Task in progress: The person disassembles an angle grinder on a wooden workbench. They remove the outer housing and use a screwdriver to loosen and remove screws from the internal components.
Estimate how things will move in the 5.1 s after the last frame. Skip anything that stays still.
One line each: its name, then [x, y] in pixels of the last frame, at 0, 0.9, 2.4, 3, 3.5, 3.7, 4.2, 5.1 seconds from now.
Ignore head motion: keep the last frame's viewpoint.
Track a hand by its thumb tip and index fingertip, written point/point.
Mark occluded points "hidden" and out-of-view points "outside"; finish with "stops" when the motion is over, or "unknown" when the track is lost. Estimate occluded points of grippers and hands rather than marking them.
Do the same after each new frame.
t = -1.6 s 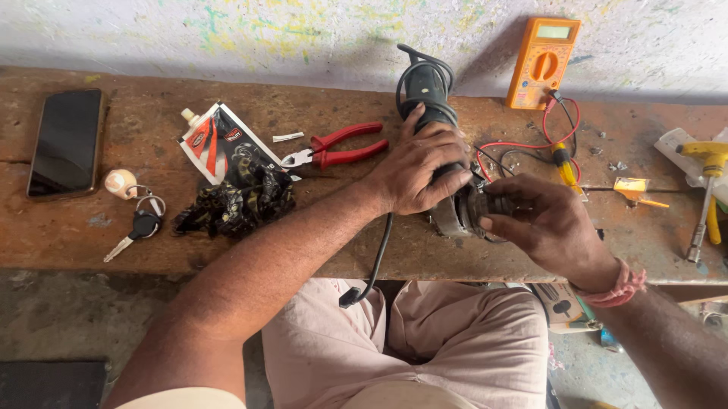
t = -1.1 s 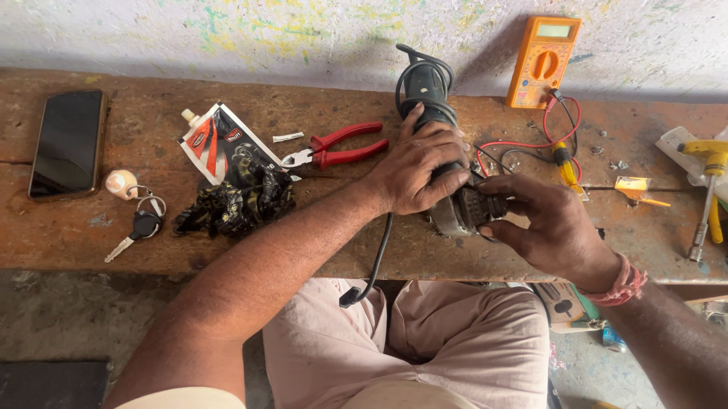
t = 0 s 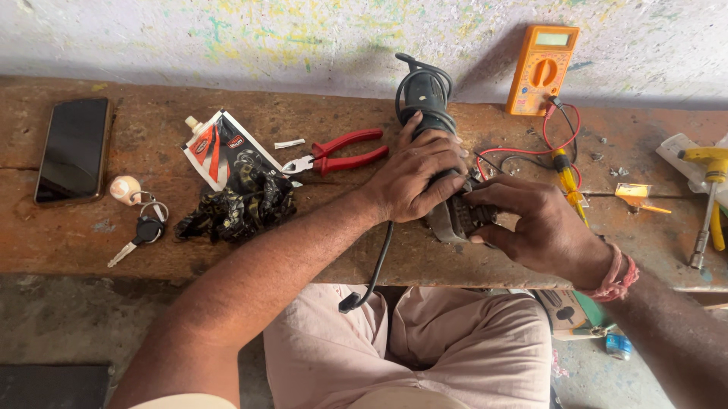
dark green angle grinder: [433, 143] [432, 143] [428, 141] [423, 133] [428, 150] [429, 150] [426, 156] [418, 157]
metal gear cover with spindle: [472, 215] [458, 215] [453, 211] [450, 214] [448, 212] [445, 212] [438, 223] [425, 237]
left hand: [460, 182]/[461, 174] [455, 182]/[458, 175] [453, 183]/[463, 165] [449, 186]/[459, 157] [437, 180]/[450, 167] [429, 181]/[447, 169] [424, 266]/[434, 194] [422, 267]/[439, 213]
right hand: [475, 240]/[465, 204] [469, 239]/[456, 203] [457, 177]/[460, 118] [444, 197]/[435, 128] [490, 191]/[466, 112] [513, 211]/[522, 158] [486, 248]/[492, 207] [473, 246]/[479, 211]

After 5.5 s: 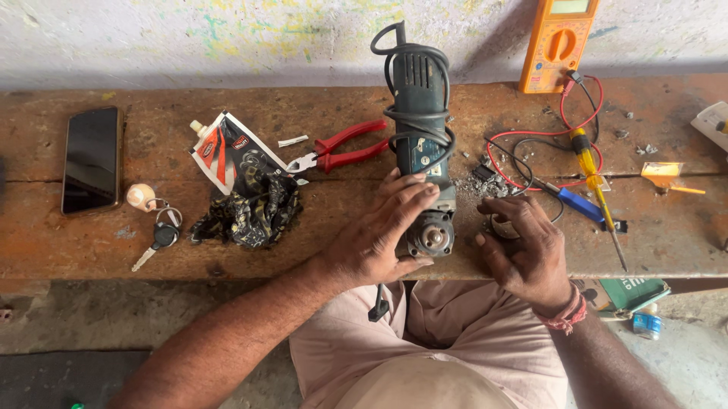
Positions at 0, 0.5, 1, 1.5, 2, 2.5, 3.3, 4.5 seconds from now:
metal gear cover with spindle: [431, 236] [431, 242] [432, 221] [439, 229] stops
left hand: [429, 265]/[434, 189] [428, 267]/[435, 198] [433, 256]/[425, 175] [392, 213]/[370, 164] [383, 235]/[384, 215] [436, 281]/[429, 273] [398, 204]/[394, 196] [415, 204]/[413, 197]
right hand: [484, 238]/[489, 202] [483, 237]/[489, 202] [490, 226]/[498, 193] [464, 244]/[464, 220] [472, 237]/[479, 217] [448, 288]/[478, 275] [412, 262]/[485, 196] [499, 225]/[521, 188]

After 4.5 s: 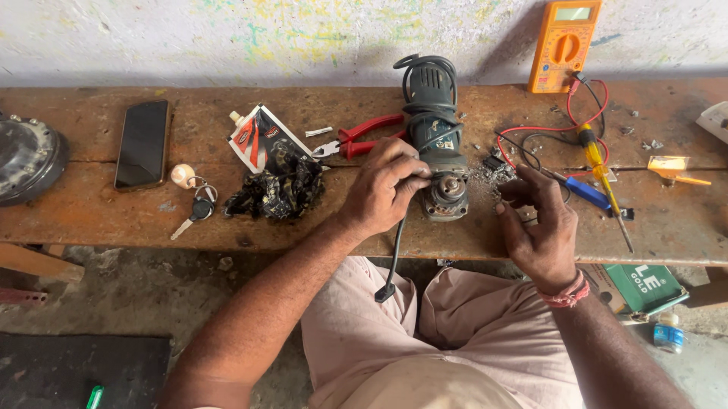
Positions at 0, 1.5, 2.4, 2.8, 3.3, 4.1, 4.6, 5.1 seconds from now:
dark green angle grinder: [436, 136] [436, 136] [436, 136] [436, 136] [436, 136] [436, 136] [436, 136] [419, 124]
greasy black patterned rag: [279, 189] [279, 189] [458, 238] [449, 238] [424, 245] [284, 178] [259, 183] [259, 183]
blue-handled screwdriver: [585, 191] [585, 191] [585, 191] [585, 191] [585, 191] [576, 179] [485, 140] [428, 144]
left hand: [424, 182]/[422, 174] [381, 171]/[380, 141] [457, 326]/[442, 271] [430, 303]/[410, 225] [401, 217]/[405, 238] [310, 144]/[275, 111] [401, 157]/[405, 135] [423, 174]/[422, 169]
right hand: [502, 205]/[521, 168] [503, 210]/[524, 174] [443, 234]/[423, 242] [517, 218]/[447, 207] [500, 315]/[401, 257] [576, 188]/[578, 170] [472, 150]/[465, 144] [425, 156]/[422, 141]

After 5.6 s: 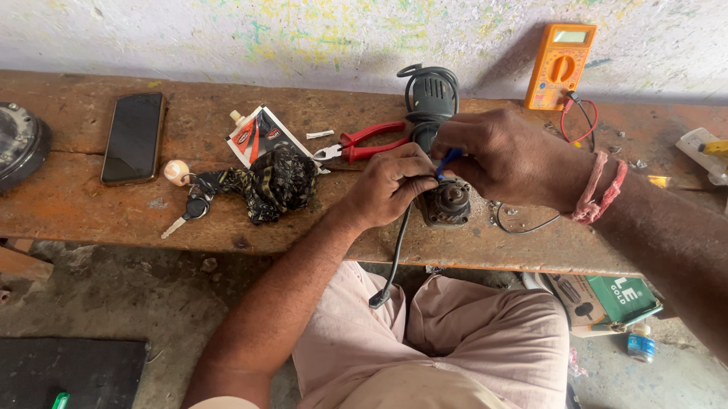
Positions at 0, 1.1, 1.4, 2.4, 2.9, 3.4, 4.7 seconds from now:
blue-handled screwdriver: [449, 159] [454, 159] [440, 174] [449, 165] hidden hidden hidden
right hand: [446, 170]/[444, 156] [452, 171]/[449, 156] [450, 181]/[444, 167] [442, 178]/[440, 163] [436, 172]/[442, 154] [442, 180]/[439, 156] [431, 169]/[435, 161]

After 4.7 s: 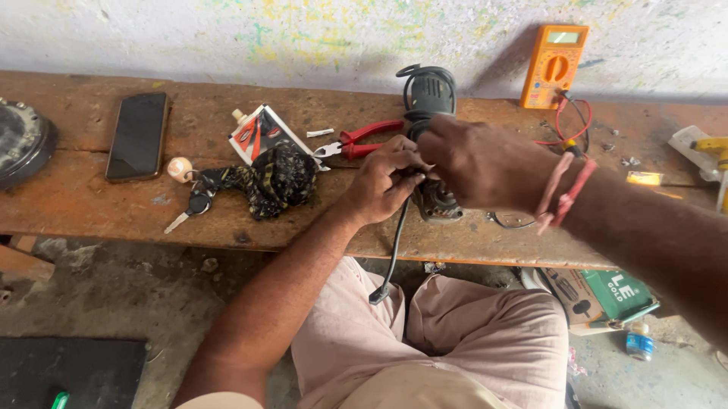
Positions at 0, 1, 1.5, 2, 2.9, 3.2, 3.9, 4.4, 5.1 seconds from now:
dark green angle grinder: [430, 125] [434, 140] stops
blue-handled screwdriver: hidden [576, 106] [573, 171] [572, 174] [575, 174] [572, 173] stops
left hand: [426, 177]/[428, 171] [436, 196]/[441, 175] [475, 238]/[467, 220] [502, 233]/[496, 215] [480, 206]/[487, 201] [481, 214]/[487, 208] [483, 218]/[477, 206] [478, 213]/[476, 210] [467, 218]/[483, 212]
right hand: [430, 165]/[434, 157] [570, 116]/[565, 97] [576, 181]/[579, 165] [571, 181]/[575, 165] [573, 178]/[575, 162] [571, 178]/[574, 163] stops

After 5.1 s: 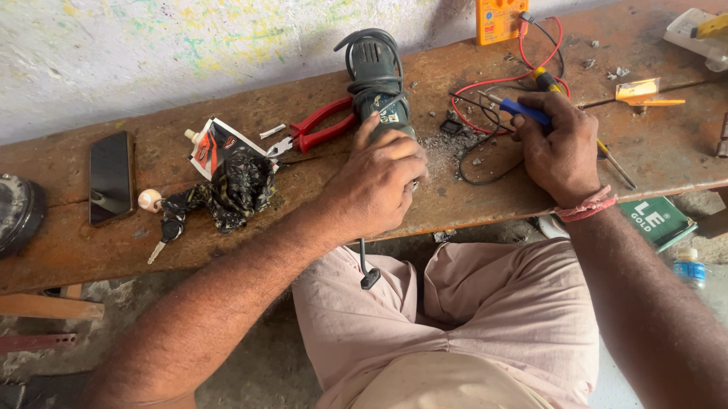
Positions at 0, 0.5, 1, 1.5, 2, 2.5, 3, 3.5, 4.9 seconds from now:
blue-handled screwdriver: [521, 110] [520, 110] [526, 111] [421, 168] [406, 175] [419, 168] [405, 172] [405, 170] hidden
left hand: [408, 188]/[420, 178] [412, 187]/[415, 176] [409, 211]/[408, 134] [407, 203]/[378, 133] [406, 205]/[376, 136] [406, 205]/[376, 135] [406, 204]/[374, 135] [407, 203]/[375, 134] [403, 196]/[379, 136]
right hand: [520, 118]/[520, 100] [519, 119]/[521, 100] [523, 118]/[522, 101] [439, 175]/[423, 163] [425, 182]/[408, 171] [426, 172]/[418, 163] [419, 176]/[410, 166] [421, 175]/[410, 166] [388, 175]/[383, 156]

